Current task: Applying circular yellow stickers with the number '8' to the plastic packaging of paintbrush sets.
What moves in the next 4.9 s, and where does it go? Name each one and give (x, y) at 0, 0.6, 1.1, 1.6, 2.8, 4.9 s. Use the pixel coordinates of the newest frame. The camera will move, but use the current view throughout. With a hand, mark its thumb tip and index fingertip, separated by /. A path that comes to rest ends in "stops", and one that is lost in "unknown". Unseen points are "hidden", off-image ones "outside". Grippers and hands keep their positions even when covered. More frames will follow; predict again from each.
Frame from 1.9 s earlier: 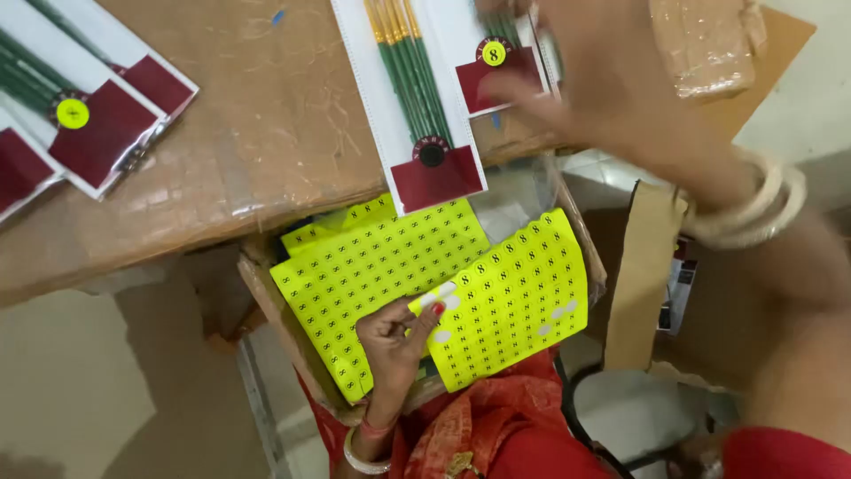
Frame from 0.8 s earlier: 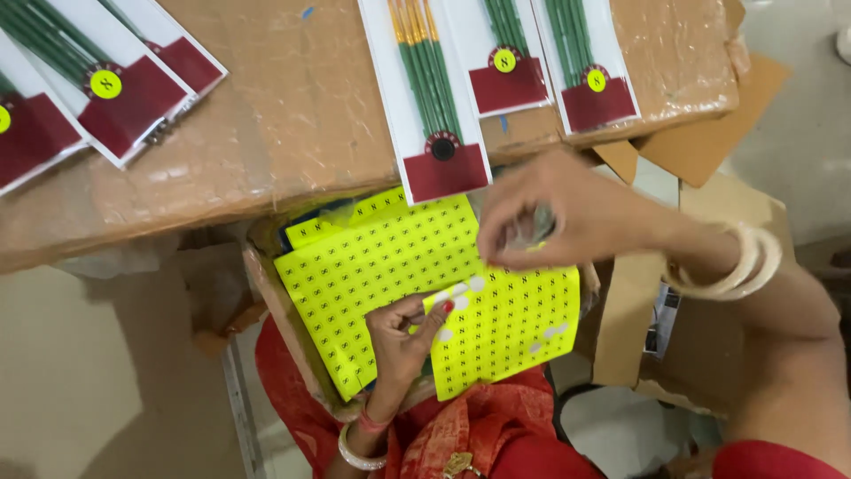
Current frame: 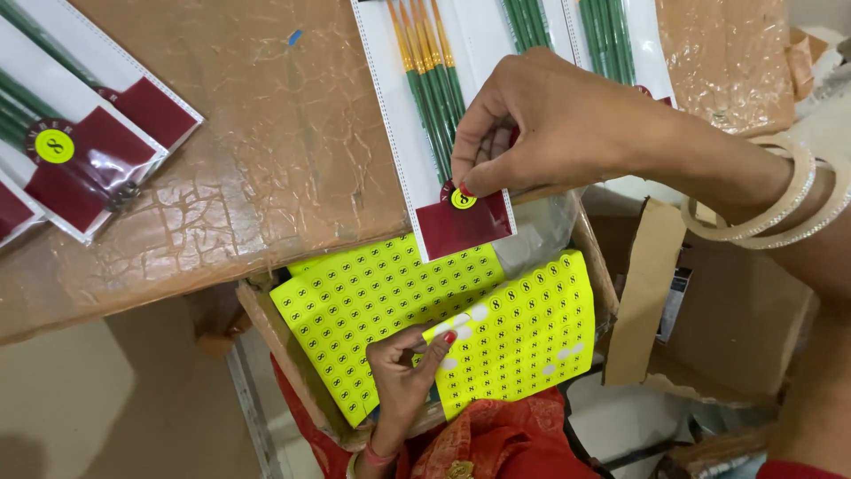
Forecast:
yellow sticker sheet, partly peeled: (516, 335) (515, 336) (513, 334) (516, 337) (493, 351) hidden
packet of green paintbrushes: (431, 106) (431, 106) (431, 106) (431, 106) (51, 25) (41, 160)
round yellow number 8 sticker: (463, 197) (462, 199) (459, 197) (463, 190) (165, 103) (33, 155)
left hand: (449, 335)/(445, 329) (448, 337)/(439, 342) (445, 337)/(439, 338) (446, 335)/(444, 330) (422, 316)/(421, 307) unknown
right hand: (474, 184)/(475, 181) (474, 182)/(470, 176) (472, 176)/(469, 169) (479, 177)/(503, 127) (169, 183)/(61, 92) outside

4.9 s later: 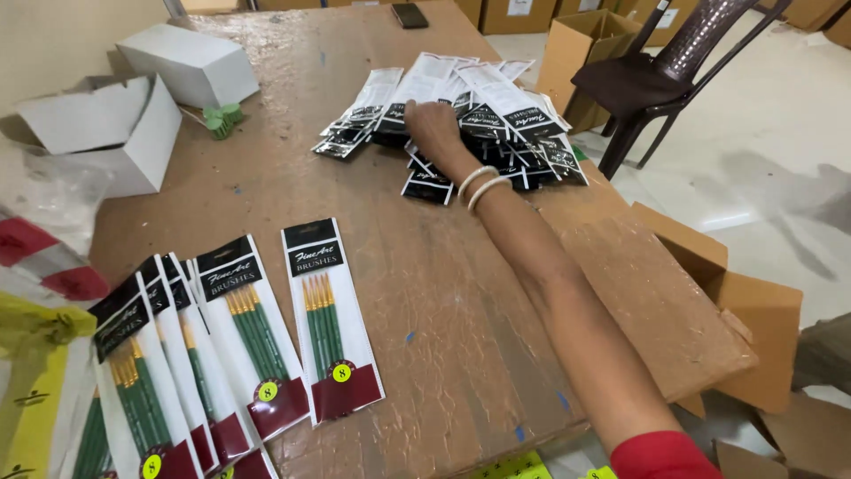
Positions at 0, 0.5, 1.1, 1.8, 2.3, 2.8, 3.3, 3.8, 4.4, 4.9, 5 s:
packet of green paintbrushes: hidden hidden (505, 301) (413, 373) (457, 400) stops
packet of green paintbrushes: hidden hidden hidden (468, 376) outside stops
bunch of paintbrush packets: (425, 93) (477, 176) (551, 297) (551, 341) (589, 325) (609, 371) stops

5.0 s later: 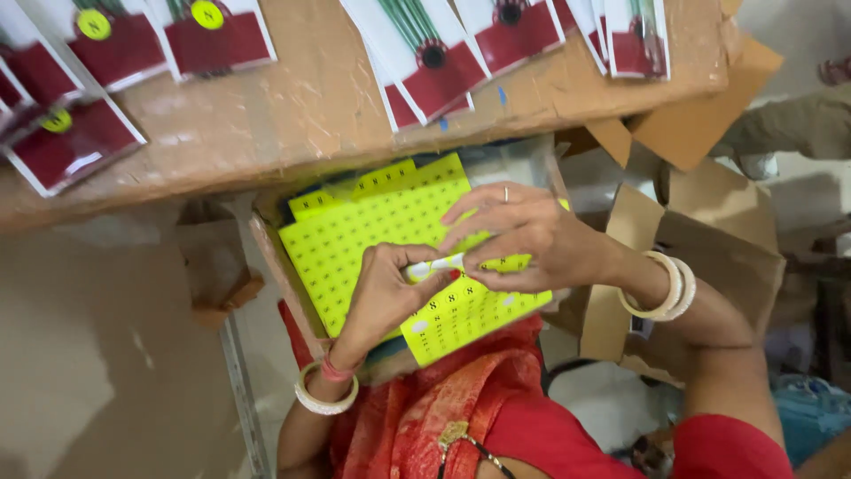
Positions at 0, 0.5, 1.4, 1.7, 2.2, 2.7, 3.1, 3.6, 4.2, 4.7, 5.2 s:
yellow sticker sheet, partly peeled: (472, 301) (481, 278) (484, 273) (483, 273) (483, 274) (483, 274) (482, 272) (486, 278) (479, 303) (478, 304) (459, 275)
packet of green paintbrushes: (415, 32) (415, 32) (415, 32) (415, 32) (415, 32) (415, 32) (415, 32) (415, 32) outside outside outside
round yellow number 8 sticker: (468, 263) (440, 85) (437, 94) (436, 96) (435, 98) (436, 96) (436, 93) (424, 72) (428, 83) outside outside
left hand: (451, 273)/(451, 266) (444, 262)/(440, 259) (441, 266)/(436, 259) (441, 266)/(437, 259) (439, 266)/(437, 261) (440, 265)/(435, 261) (439, 262)/(434, 259) (438, 260)/(432, 256) (430, 261)/(429, 258) (432, 260)/(426, 256) (422, 256)/(416, 250)
right hand: (472, 269)/(471, 262) (448, 49)/(436, 47) (440, 56)/(433, 58) (439, 59)/(432, 59) (438, 65)/(429, 59) (438, 63)/(433, 57) (441, 66)/(440, 54) (425, 56)/outside (440, 49)/(452, 23) outside (484, 242)/(471, 207)

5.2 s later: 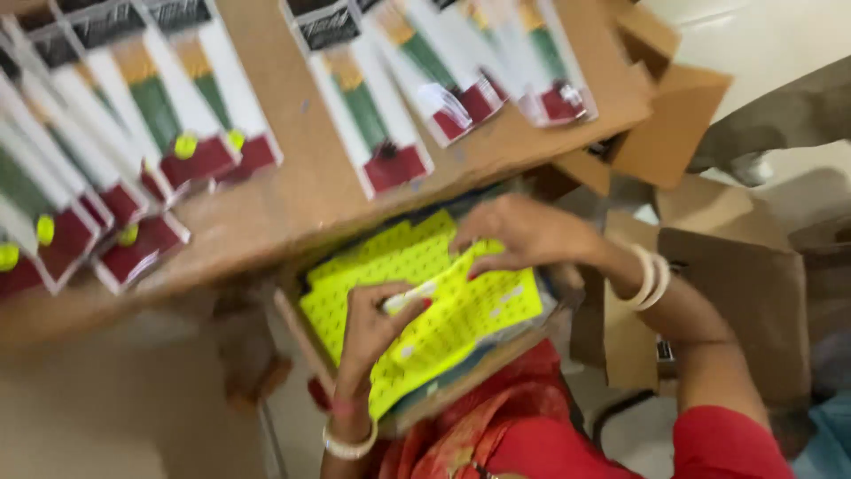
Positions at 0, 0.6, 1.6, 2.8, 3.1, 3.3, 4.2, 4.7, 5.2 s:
yellow sticker sheet, partly peeled: (459, 313) (470, 316) (434, 311) (470, 393) (464, 396) (468, 375) (470, 365) stops
round yellow number 8 sticker: hidden hidden hidden hidden (472, 379) (502, 360) (359, 183) stops
left hand: (425, 303)/(421, 300) (415, 311)/(414, 306) (421, 330)/(422, 319) (465, 390)/(464, 374) (467, 377)/(466, 361) (461, 379)/(463, 364) (468, 358)/(471, 346) stops
right hand: (470, 279)/(453, 253) (465, 299)/(457, 261) outside/(384, 451) (483, 383)/(482, 382) (485, 379)/(479, 381) (492, 359)/(490, 357) (364, 175)/(363, 169) (359, 181)/(361, 174) (359, 180)/(361, 174)

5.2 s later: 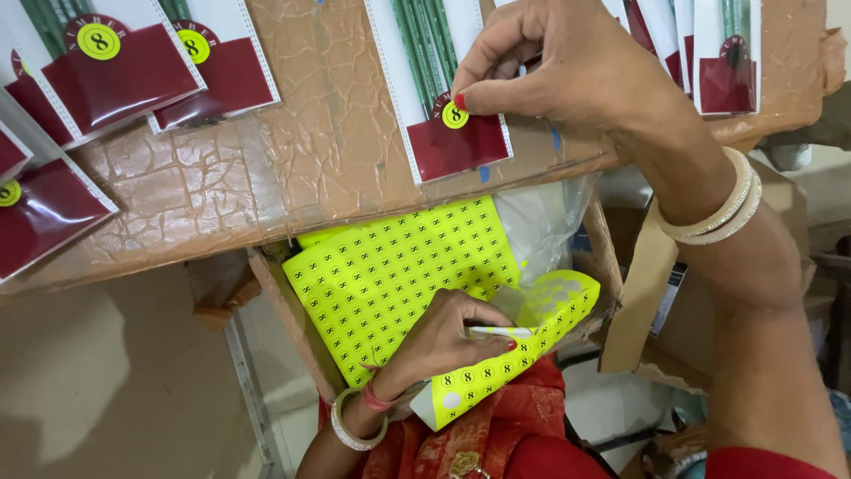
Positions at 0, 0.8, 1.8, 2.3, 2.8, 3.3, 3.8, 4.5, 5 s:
yellow sticker sheet, partly peeled: (508, 350) (509, 353) (504, 353) (501, 347) (522, 334) (484, 351) (473, 355) (487, 359) (503, 344)
round yellow number 8 sticker: hidden hidden hidden hidden hidden hidden hidden (517, 344) (586, 58)
left hand: (508, 346)/(510, 334) (508, 350)/(510, 336) (505, 350)/(507, 338) (491, 352)/(493, 335) (506, 346)/(501, 321) (489, 342)/(486, 320) (489, 347)/(488, 314) (489, 350)/(485, 331) (491, 341)/(481, 328)
right hand: (465, 103)/(467, 94) (466, 107)/(466, 94) (452, 114)/(474, 44) (536, 340)/(520, 290) (536, 326)/(526, 309) (505, 330)/(506, 325) (493, 332)/(491, 327) (528, 352)/(531, 351) (606, 50)/(604, 47)

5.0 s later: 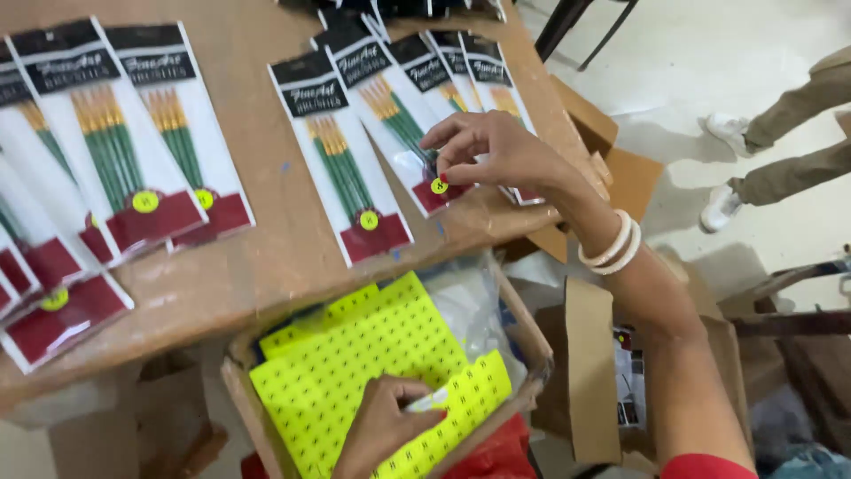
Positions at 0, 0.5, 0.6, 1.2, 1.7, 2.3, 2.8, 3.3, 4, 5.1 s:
yellow sticker sheet, partly peeled: (452, 415) (465, 404) (466, 407) (461, 416) (460, 418) (459, 418) (455, 417) (443, 412) (430, 431) (420, 412)
packet of green paintbrushes: (396, 117) (396, 117) (396, 117) (396, 117) (396, 117) (396, 117) (396, 117) (392, 110) (374, 123) hidden
round yellow number 8 sticker: (439, 185) (443, 176) (441, 179) (440, 183) (436, 187) (433, 188) (431, 185) (431, 172) (398, 182) hidden
left hand: (440, 414)/(431, 405) (439, 423)/(440, 414) (440, 426)/(440, 415) (441, 427)/(435, 419) (441, 427)/(434, 420) (440, 428)/(433, 422) (437, 424)/(432, 415) (433, 412)/(424, 405) (425, 411)/(423, 403) (418, 404)/(413, 401)
right hand: (448, 179)/(448, 178) (448, 171)/(443, 169) (448, 171)/(440, 169) (449, 175)/(440, 174) (443, 176)/(436, 174) (440, 178)/(435, 175) (435, 177)/(429, 169) (427, 173)/(438, 122) (403, 146)/(399, 134) (223, 299)/(178, 243)

